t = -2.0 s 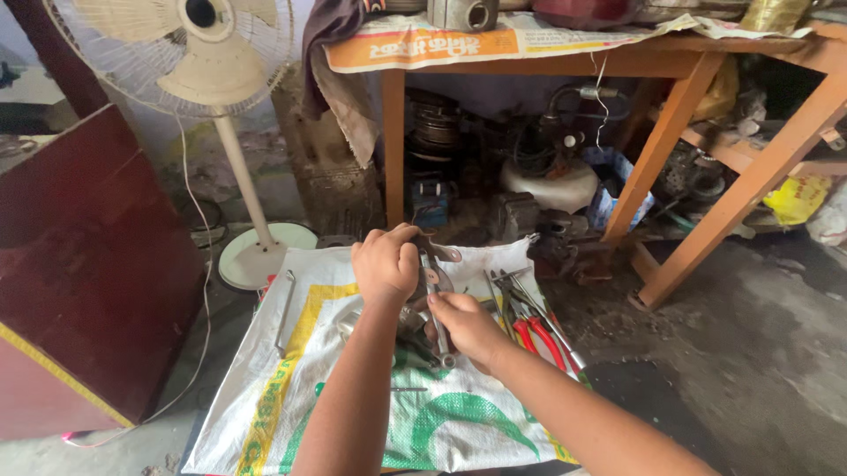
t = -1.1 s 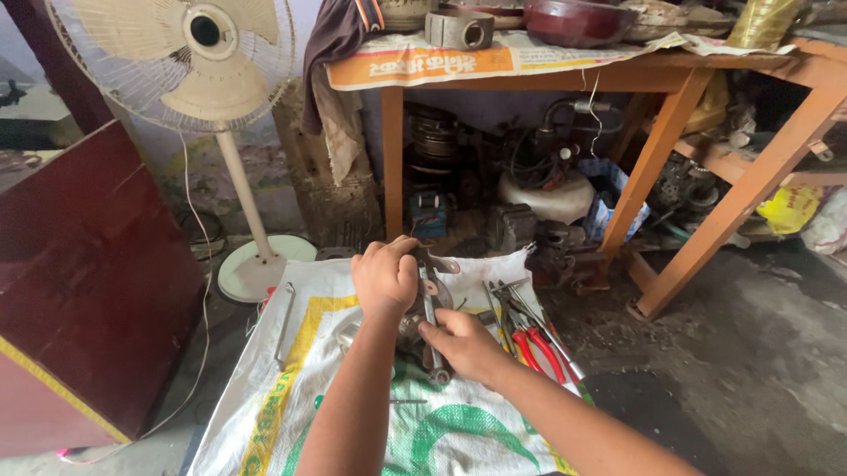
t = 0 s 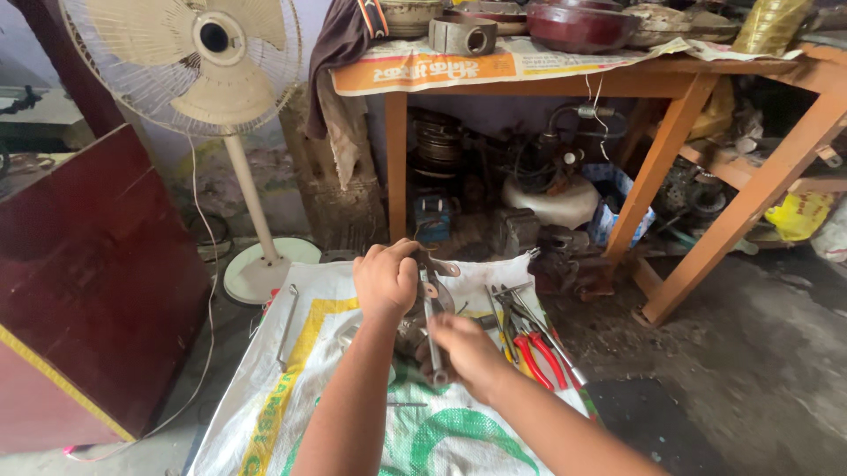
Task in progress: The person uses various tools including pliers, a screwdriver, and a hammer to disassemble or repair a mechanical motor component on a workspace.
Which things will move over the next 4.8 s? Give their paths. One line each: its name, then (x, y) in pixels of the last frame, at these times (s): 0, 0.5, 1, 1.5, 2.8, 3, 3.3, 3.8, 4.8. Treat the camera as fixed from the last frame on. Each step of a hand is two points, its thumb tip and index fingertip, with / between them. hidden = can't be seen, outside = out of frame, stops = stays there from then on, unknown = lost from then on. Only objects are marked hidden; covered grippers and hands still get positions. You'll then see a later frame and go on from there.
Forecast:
silver ring spanner: (431, 325) (429, 325) (432, 320) (430, 324) (463, 300) (473, 289) (473, 289) (470, 292) (465, 308)
right hand: (433, 320)/(422, 327) (422, 326)/(425, 341) (428, 322)/(426, 336) (423, 327)/(427, 343) (470, 298)/(468, 317) (472, 286)/(475, 309) (472, 288)/(477, 311) (465, 282)/(477, 312) (459, 291)/(468, 322)

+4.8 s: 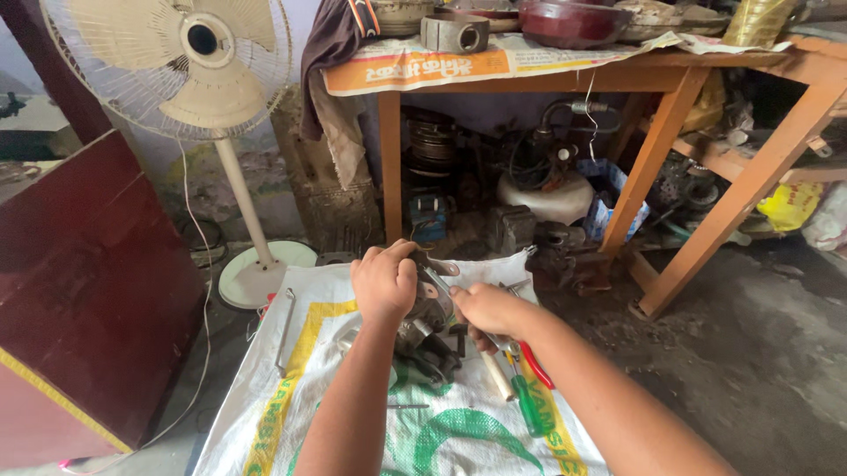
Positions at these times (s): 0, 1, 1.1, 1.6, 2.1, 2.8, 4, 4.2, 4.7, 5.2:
silver ring spanner: (462, 308) (461, 309) (462, 311) (462, 310) (462, 312) (426, 321) (427, 327) (428, 324) (439, 326) (464, 310)
right hand: (455, 290)/(465, 321) (445, 316)/(462, 315) (446, 316)/(463, 315) (446, 318)/(462, 317) (443, 327)/(449, 330) (403, 332)/(402, 309) (419, 320)/(415, 343) (420, 317)/(418, 342) (445, 347)/(435, 366) (462, 296)/(458, 328)

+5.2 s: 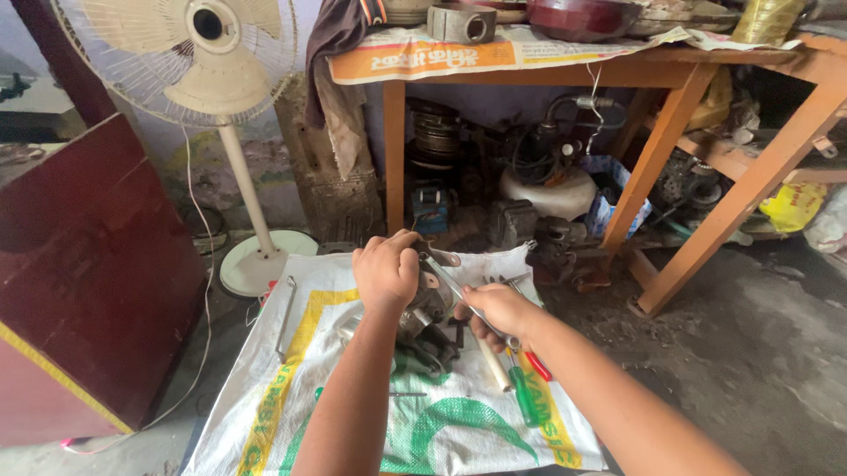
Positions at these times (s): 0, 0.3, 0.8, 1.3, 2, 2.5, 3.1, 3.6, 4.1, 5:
silver ring spanner: (467, 300) (472, 287) (473, 294) (477, 283) (466, 301) (452, 309) (429, 312) (438, 316) (436, 314) (465, 297)
right hand: (465, 286)/(461, 318) (470, 281)/(476, 312) (463, 281)/(470, 306) (462, 272)/(472, 297) (461, 287)/(452, 308) (449, 293)/(441, 310) (429, 302)/(415, 316) (435, 301)/(424, 320) (434, 304)/(425, 323) (464, 285)/(468, 313)

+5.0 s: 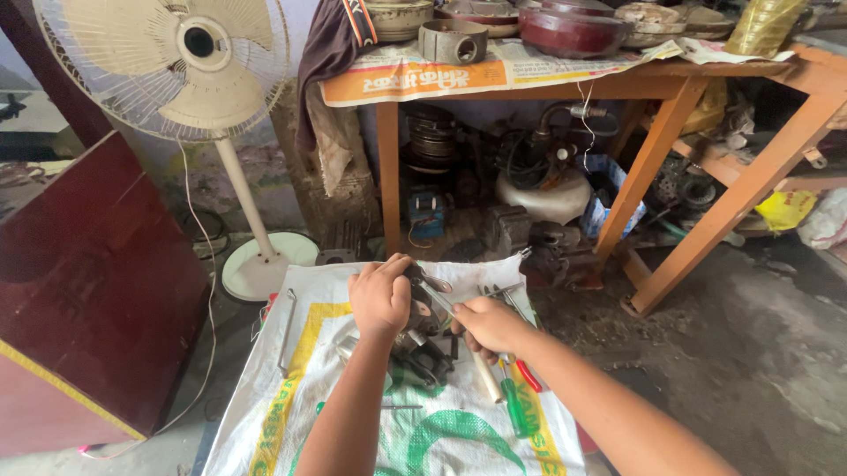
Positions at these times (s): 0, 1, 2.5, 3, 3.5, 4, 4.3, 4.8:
silver ring spanner: (458, 317) (467, 308) (425, 342) (426, 349) (425, 348) (426, 345) (426, 345) (434, 333)
left hand: (403, 279)/(409, 260) (416, 271)/(411, 267) stops
right hand: (457, 306)/(461, 332) (456, 298)/(465, 321) (436, 323)/(426, 332) (398, 335)/(403, 336) (394, 356)/(410, 344) (395, 351)/(402, 343) (415, 356)/(416, 367) (441, 340)/(435, 353)

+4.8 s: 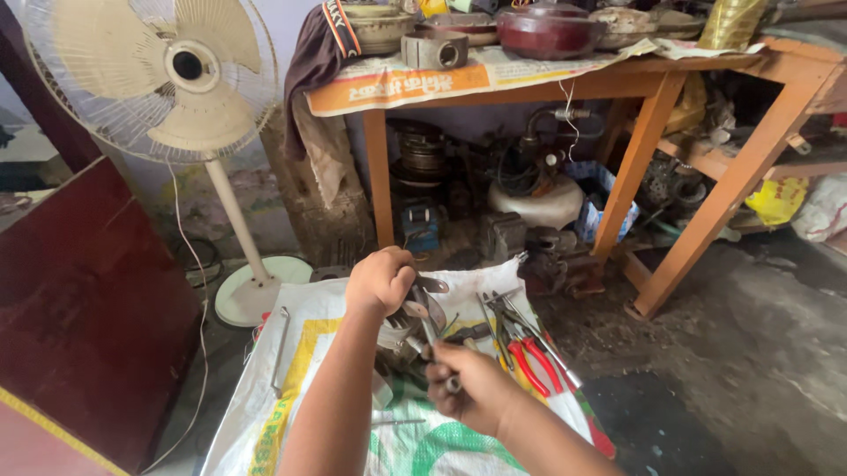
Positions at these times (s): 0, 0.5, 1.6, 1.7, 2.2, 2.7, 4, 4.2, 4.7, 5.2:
silver ring spanner: (431, 336) (444, 335) (460, 314) (461, 316) (456, 324) (420, 347) (439, 330) (433, 343) (435, 350) (460, 331)
right hand: (439, 342)/(434, 356) (454, 357)/(440, 358) (466, 310)/(474, 340) (468, 316)/(466, 337) (454, 311)/(454, 335) (385, 361)/(397, 358) (433, 327)/(423, 333) (427, 342)/(415, 346) (425, 352)/(416, 351) (463, 335)/(454, 353)

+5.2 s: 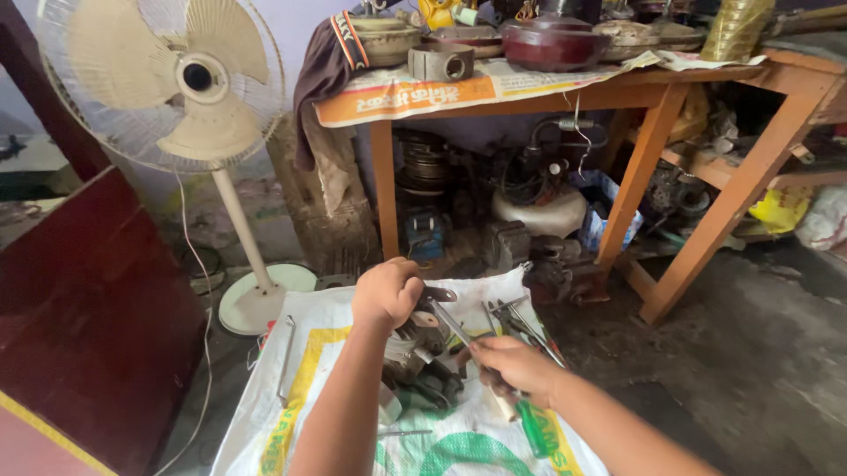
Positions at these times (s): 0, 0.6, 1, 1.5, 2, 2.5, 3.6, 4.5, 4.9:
silver ring spanner: (468, 342) (471, 323) (473, 324) (463, 347) (423, 361) (428, 366) (428, 362) (456, 344) (463, 339)
right hand: (471, 347)/(462, 365) (468, 316)/(475, 347) (464, 317)/(474, 341) (458, 332)/(459, 353) (421, 346)/(412, 371) (422, 354)/(416, 379) (424, 352)/(417, 375) (455, 343)/(452, 363) (460, 342)/(459, 355)

